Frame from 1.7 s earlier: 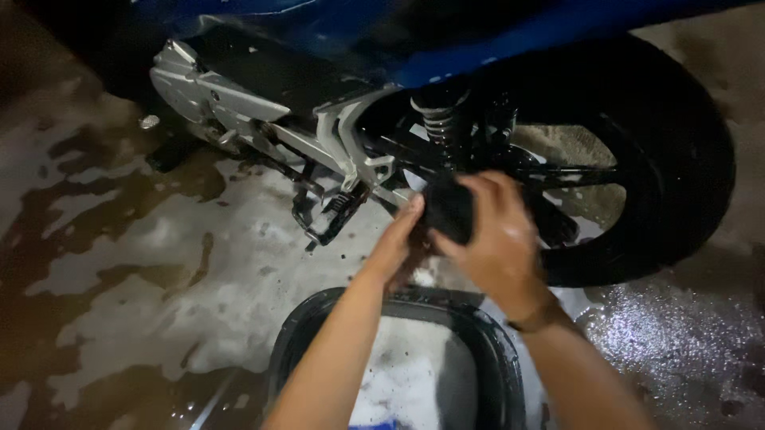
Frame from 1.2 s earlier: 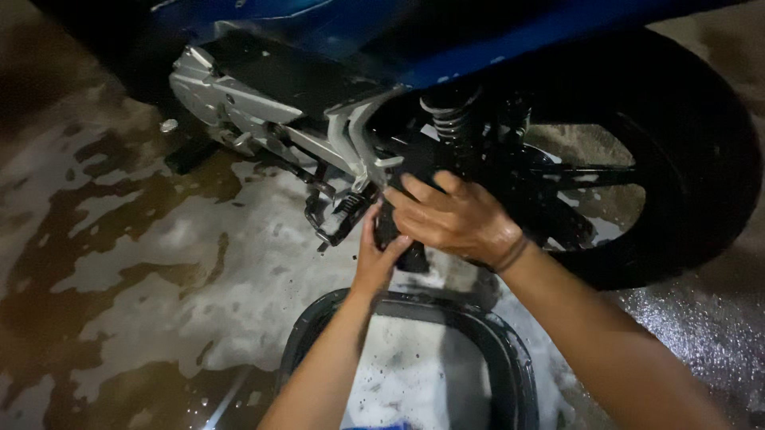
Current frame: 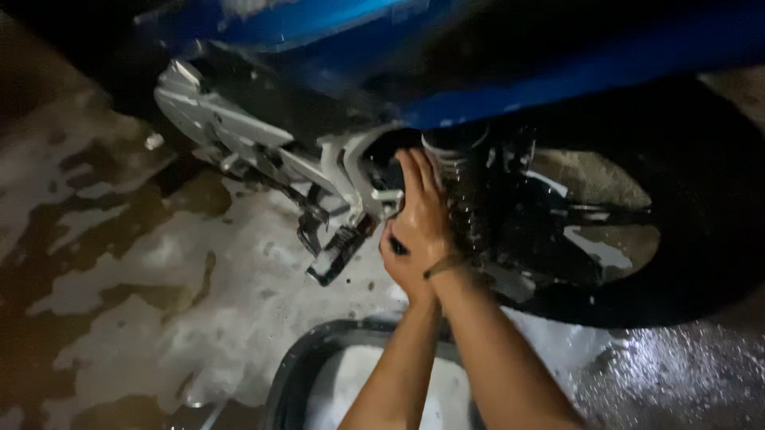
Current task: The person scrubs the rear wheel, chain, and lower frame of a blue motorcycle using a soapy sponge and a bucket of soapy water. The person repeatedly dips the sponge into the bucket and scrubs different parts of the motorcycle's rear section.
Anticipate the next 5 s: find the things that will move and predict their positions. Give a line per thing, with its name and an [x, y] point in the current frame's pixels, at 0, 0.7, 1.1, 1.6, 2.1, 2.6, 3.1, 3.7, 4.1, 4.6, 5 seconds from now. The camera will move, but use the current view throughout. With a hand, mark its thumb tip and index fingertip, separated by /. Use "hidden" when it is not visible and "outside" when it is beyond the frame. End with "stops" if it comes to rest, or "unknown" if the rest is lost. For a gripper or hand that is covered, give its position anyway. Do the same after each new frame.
black sponge: [397, 191] [394, 235] [397, 290] [400, 367] [413, 429] outside [427, 420] [435, 400] [448, 376] [547, 187] [564, 171]
left hand: [426, 232]/[407, 224] [419, 227]/[396, 216] [435, 277]/[428, 264] [400, 364]/[422, 329] outside/[406, 410] outside/[410, 426] [422, 372]/[440, 384] [406, 372]/[434, 376] [459, 373]/[451, 358] [566, 208]/[516, 171] [582, 176]/[543, 161]
right hand: [401, 207]/[401, 151] [392, 208]/[403, 152] [421, 244]/[421, 209] [415, 356]/[433, 313] outside/[419, 408] outside/[419, 417] [463, 416]/[445, 391] [427, 418]/[442, 397] [458, 409]/[471, 364] [671, 205]/[729, 168] [616, 152]/[678, 167]

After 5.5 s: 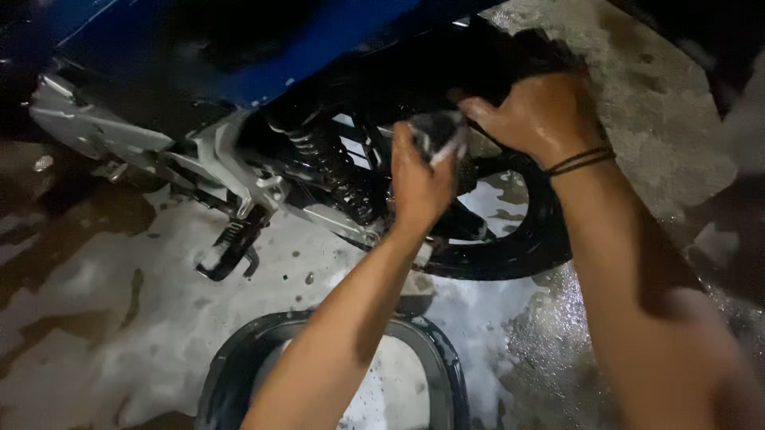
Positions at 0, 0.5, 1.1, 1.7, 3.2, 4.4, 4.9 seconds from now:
black sponge: [438, 135] [437, 135] [447, 139] [437, 142] [425, 147] [444, 150] [412, 138]
black motorcycle rear wheel: [445, 155] [444, 150] [450, 154] [450, 155] [437, 171] [451, 172] [451, 170]
left hand: [450, 136]/[422, 121] [440, 147]/[428, 128] [446, 146]/[437, 131] [427, 132]/[389, 120] [403, 130]/[387, 124] [446, 141]/[429, 125] [374, 104]/[384, 123]
right hand: [468, 100]/[524, 109] [502, 107]/[555, 104] [517, 106]/[575, 132] [522, 106]/[563, 106] [458, 90]/[480, 37] [442, 83]/[456, 85] [546, 123]/[579, 82]

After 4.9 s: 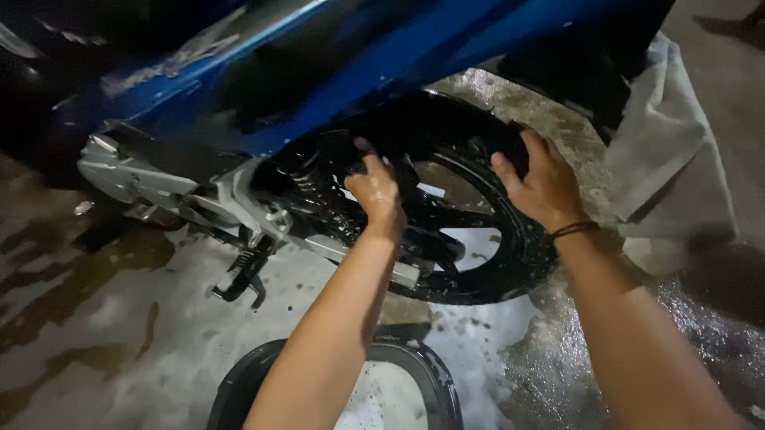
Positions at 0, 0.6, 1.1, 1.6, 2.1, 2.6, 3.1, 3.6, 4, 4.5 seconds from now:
black sponge: [397, 177] [427, 180] [409, 171] [397, 171] [405, 176] [407, 174] [436, 184] [353, 302] [322, 427] [331, 411]
black motorcycle rear wheel: [424, 201] [417, 203] [421, 197] [417, 197] [413, 196] [411, 192] [407, 198] [407, 243] stops
left hand: [364, 151]/[373, 166] [424, 157]/[407, 161] [427, 172]/[390, 150] [412, 180]/[375, 160] [411, 166]/[385, 150] [403, 158]/[371, 152] [446, 189]/[427, 166] [346, 342]/[352, 266] outside/[316, 395] outside/[304, 393]
right hand: [495, 161]/[521, 129] [459, 145]/[496, 143] [439, 132]/[457, 130] [496, 192]/[537, 137] [483, 183]/[525, 129] [468, 171]/[512, 126] [467, 171]/[510, 127] [351, 351]/[344, 263] outside/[342, 399] outside/[340, 395]

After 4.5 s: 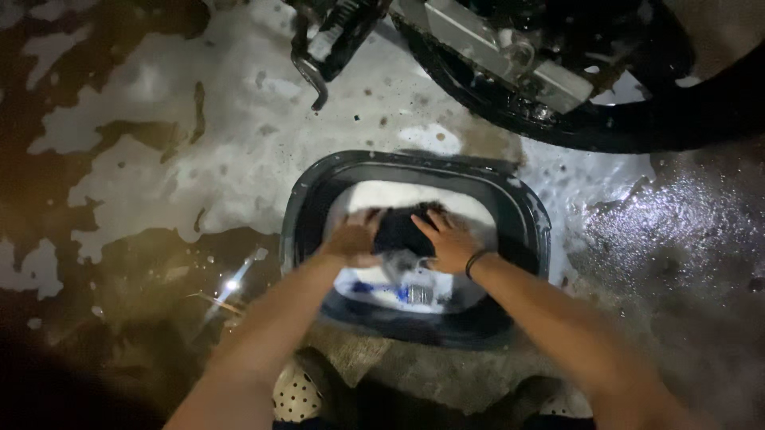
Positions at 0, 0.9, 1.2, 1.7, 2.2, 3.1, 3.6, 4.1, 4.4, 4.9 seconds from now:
black sponge: [403, 231] [416, 231] [424, 224] [434, 213] [444, 213] [593, 79] outside outside outside outside
black motorcycle rear wheel: [586, 36] [586, 36] [586, 36] [586, 36] [586, 36] [586, 36] outside outside outside outside
left hand: [377, 256]/[374, 209] [384, 232]/[404, 206] [405, 198]/[420, 188] [411, 195]/[421, 199] [440, 184]/[440, 186] [625, 104]/[608, 26] outside outside outside outside
right hand: [427, 266]/[414, 219] [440, 234]/[435, 211] [438, 211]/[441, 180] [429, 207]/[447, 189] [458, 191]/[454, 174] [670, 25]/outside outside outside outside outside

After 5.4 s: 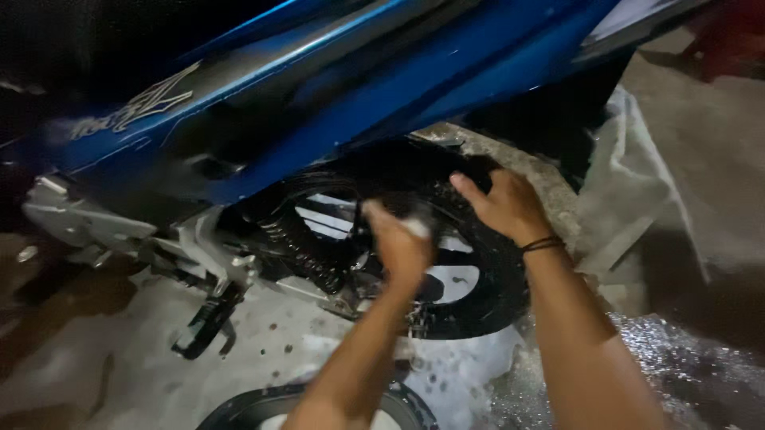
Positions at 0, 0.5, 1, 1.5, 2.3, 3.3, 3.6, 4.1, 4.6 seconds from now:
black sponge: [409, 219] [422, 216] [423, 222] [415, 217] [381, 221] [352, 213] [439, 222] [400, 225] [441, 225]
left hand: [416, 213]/[365, 197] [421, 222]/[401, 201] [415, 220]/[387, 196] [414, 215]/[383, 199] [392, 230]/[358, 197] [346, 202]/[331, 199] [444, 228]/[425, 203] [398, 235]/[380, 204] [444, 234]/[430, 202]
right hand: [455, 176]/[488, 184] [442, 178]/[480, 195] [394, 146]/[423, 140] [462, 172]/[482, 178] [467, 207]/[492, 174] [496, 171]/[495, 171] [500, 175]/[499, 185] [472, 159]/[481, 182] [489, 169]/[500, 185]

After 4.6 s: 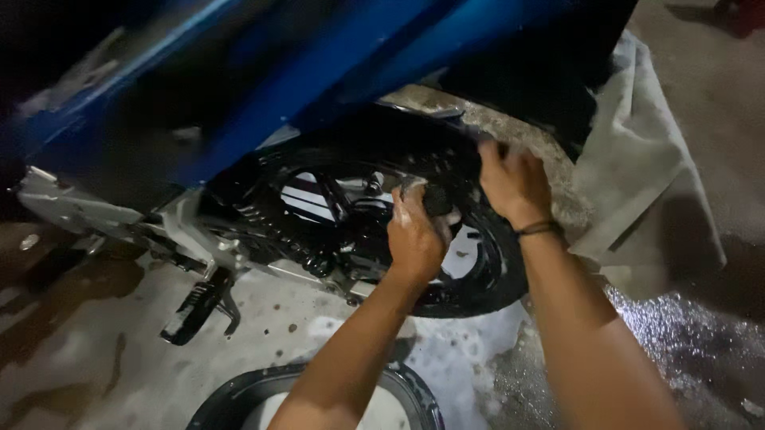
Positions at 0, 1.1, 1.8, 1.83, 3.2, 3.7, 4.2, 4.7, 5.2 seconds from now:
black sponge: [433, 203] [406, 189] [372, 195] [377, 190] [406, 283] outside outside outside [310, 425]
black motorcycle rear wheel: [385, 215] [397, 213] [390, 216] [388, 215] [414, 243] stops
left hand: [436, 213]/[420, 179] [416, 201]/[401, 167] [366, 181]/[340, 168] [373, 184]/[350, 169] [418, 299]/[397, 269] outside/[293, 394] outside outside [287, 405]/[320, 408]
right hand: [484, 140]/[498, 158] [428, 146]/[467, 154] [476, 146]/[495, 156] [472, 144]/[493, 155] [440, 303]/[459, 242] outside/[308, 412] outside/[335, 429] outside [303, 418]/[309, 398]

